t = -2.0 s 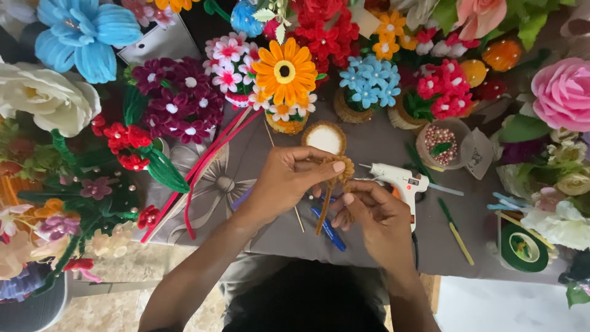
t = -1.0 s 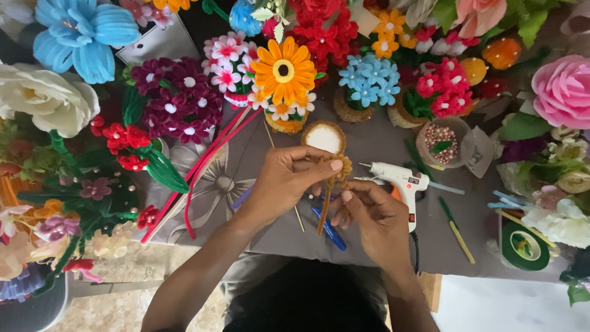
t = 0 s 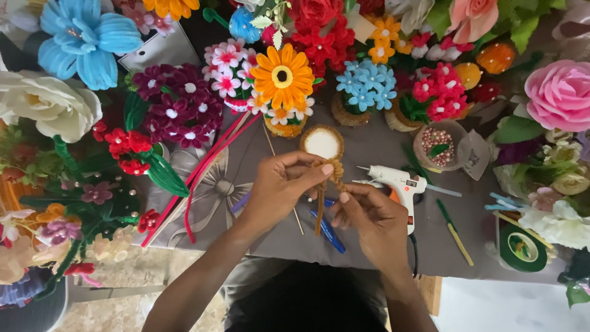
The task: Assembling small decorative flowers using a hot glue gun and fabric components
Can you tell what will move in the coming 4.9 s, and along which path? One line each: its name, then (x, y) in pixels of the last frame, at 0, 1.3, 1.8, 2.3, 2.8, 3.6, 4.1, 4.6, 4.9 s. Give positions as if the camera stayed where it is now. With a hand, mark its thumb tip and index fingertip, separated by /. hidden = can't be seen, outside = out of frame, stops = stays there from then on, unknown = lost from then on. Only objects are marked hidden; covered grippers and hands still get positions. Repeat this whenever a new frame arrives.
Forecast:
brown braided pipe-cleaner piece: (334, 175) (314, 190) (321, 190) (322, 189) (320, 191) (324, 191) (307, 190) (301, 193) (299, 194)
left hand: (331, 170)/(329, 162) (313, 194)/(313, 186) (320, 192)/(321, 189) (323, 192)/(323, 189) (324, 193)/(325, 190) (325, 199)/(325, 199) (325, 195)/(323, 198) (323, 198)/(320, 205) (325, 199)/(320, 206)
right hand: (344, 195)/(339, 188) (327, 195)/(320, 191) (334, 194)/(326, 191) (332, 193)/(328, 190) (334, 194)/(327, 190) (339, 191)/(330, 193) (334, 196)/(335, 199) (336, 197)/(332, 202) (334, 199)/(330, 202)

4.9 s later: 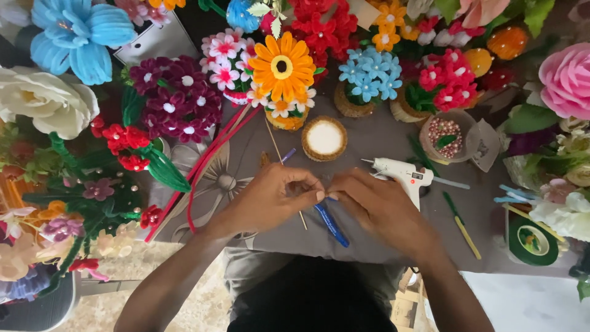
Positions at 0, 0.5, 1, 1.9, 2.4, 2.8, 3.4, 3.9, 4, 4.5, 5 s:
brown braided pipe-cleaner piece: (301, 188) (303, 188) (299, 186) (320, 179) (326, 182) (325, 184) (326, 186) (325, 190) (324, 190) (317, 191) (319, 192)
blue-handled cutting pliers: (328, 210) (328, 210) (328, 210) (351, 209) (352, 207) (351, 207) (351, 209) (348, 213) (347, 213) (337, 213) (340, 211)
left hand: (327, 193)/(322, 200) (328, 198)/(324, 204) (302, 187)/(304, 193) (323, 177)/(324, 178) (328, 178)/(332, 184) (325, 180)/(330, 184) (323, 183)/(330, 187) (321, 188)/(327, 191) (320, 188)/(327, 192) (309, 190)/(317, 192) (315, 185)/(319, 193)
right hand: (337, 193)/(333, 196) (333, 196)/(335, 196) (325, 225)/(345, 190) (358, 219)/(349, 206) (361, 219)/(353, 208) (361, 220)/(356, 220) (359, 219)/(359, 232) (355, 225)/(363, 235) (355, 225)/(361, 235) (346, 225)/(347, 235) (349, 221)/(356, 236)

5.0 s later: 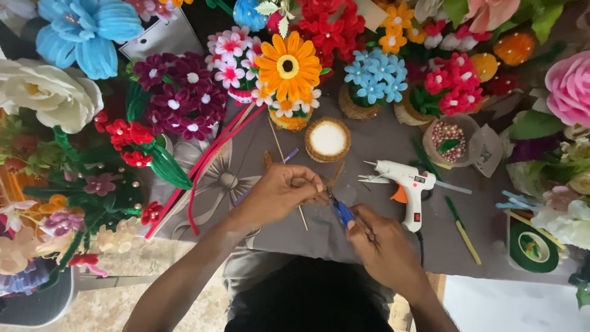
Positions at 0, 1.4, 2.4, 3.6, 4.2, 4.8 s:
brown braided pipe-cleaner piece: (322, 194) (305, 198) (310, 189) (333, 186) (338, 183) (334, 181)
blue-handled cutting pliers: (343, 213) (344, 218) (334, 204) (333, 213) stops
left hand: (318, 186)/(322, 194) (317, 187)/(322, 192) (325, 190)/(327, 168) (336, 197)/(341, 181) (343, 191)/(343, 175) (342, 194)/(340, 175)
right hand: (351, 223)/(358, 238) (353, 221)/(351, 239) (325, 224)/(349, 198) (343, 197)/(348, 190) stops

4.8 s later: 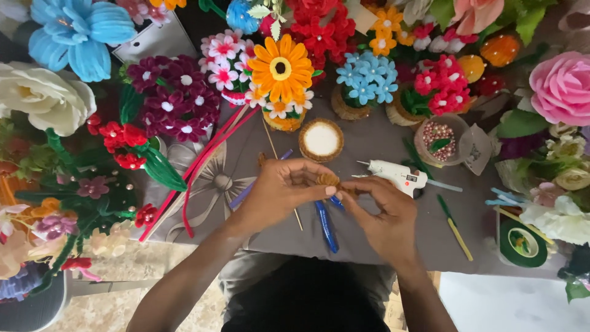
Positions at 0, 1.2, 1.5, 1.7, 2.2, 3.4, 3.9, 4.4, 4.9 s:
brown braided pipe-cleaner piece: (327, 181) (305, 181) (298, 180) stops
brown braided pipe-cleaner piece: (262, 160) (262, 160) (262, 160) (258, 163) (283, 171) (315, 170) (313, 169) (318, 169) (317, 173)
blue-handled cutting pliers: (329, 212) (329, 212) (329, 212) (329, 212) (337, 213) (351, 215) stops
left hand: (335, 193)/(333, 174) (266, 194)/(260, 177) (275, 167)/(258, 168) (268, 162)/(264, 171) (285, 176)/(282, 175) (322, 177)/(319, 177) (321, 174)/(318, 174) (326, 176)/(322, 175) (326, 180)/(320, 180)
right hand: (338, 193)/(342, 185) (317, 186)/(316, 185) (302, 185)/(308, 181) (309, 219)/(329, 200) (329, 240)/(360, 214) (360, 222)/(343, 223) (359, 223)/(341, 218) (360, 221)/(346, 214) (356, 218)/(347, 230)

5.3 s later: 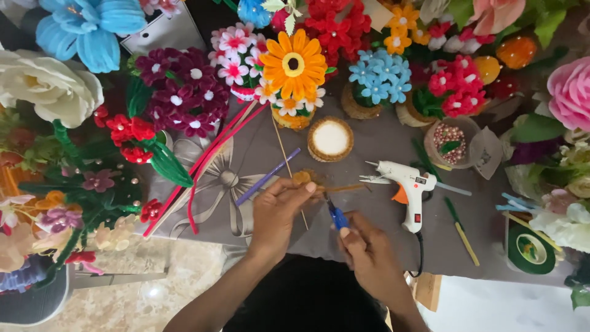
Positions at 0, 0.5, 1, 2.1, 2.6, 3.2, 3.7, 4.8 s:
brown braided pipe-cleaner piece: (310, 181) (310, 181) (310, 181) (310, 181) (310, 181) (310, 181) (300, 178) (344, 171)
brown braided pipe-cleaner piece: (304, 181) (275, 169) (299, 181) (299, 180) (299, 181) (283, 176) (276, 179) (332, 172)
left hand: (313, 186)/(303, 188) (287, 174)/(278, 180) (320, 196)/(311, 187) (305, 193)/(306, 180) (305, 186)/(306, 177) (285, 178)/(285, 168) (278, 179)/(278, 169) (328, 165)/(328, 153)
right hand: (343, 227)/(336, 237) (330, 237)/(353, 211) (328, 212)/(337, 186) (306, 195)/(312, 178) (310, 194)/(312, 182) (318, 180)/(319, 168) (301, 177)/(299, 168) (349, 170)/(355, 159)

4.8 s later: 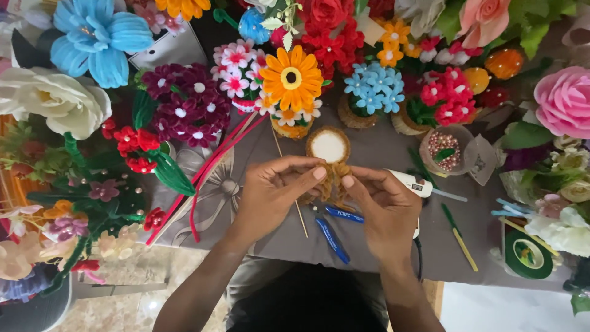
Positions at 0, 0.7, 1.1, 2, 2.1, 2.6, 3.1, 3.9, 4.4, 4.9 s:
brown braided pipe-cleaner piece: (325, 181) (333, 191) (331, 198) (301, 201) (301, 201) (301, 201) (301, 201) (301, 201) hidden hidden
left hand: (324, 174)/(324, 162) (334, 183)/(335, 170) (328, 187)/(328, 174) (295, 184)/(297, 173) (299, 183)/(302, 174) (332, 182)/(332, 171) (333, 184)/(333, 175) (329, 188)/(330, 182) (337, 197)/(343, 175) (331, 194)/(336, 185)
right hand: (345, 179)/(351, 168) (352, 188)/(353, 178) (343, 197)/(347, 179) (343, 192)/(348, 180) (341, 191)/(346, 179) (334, 205)/(347, 176) (340, 197)/(350, 178) (336, 196)/(339, 185) (343, 196)/(337, 193) (342, 200)/(346, 190)

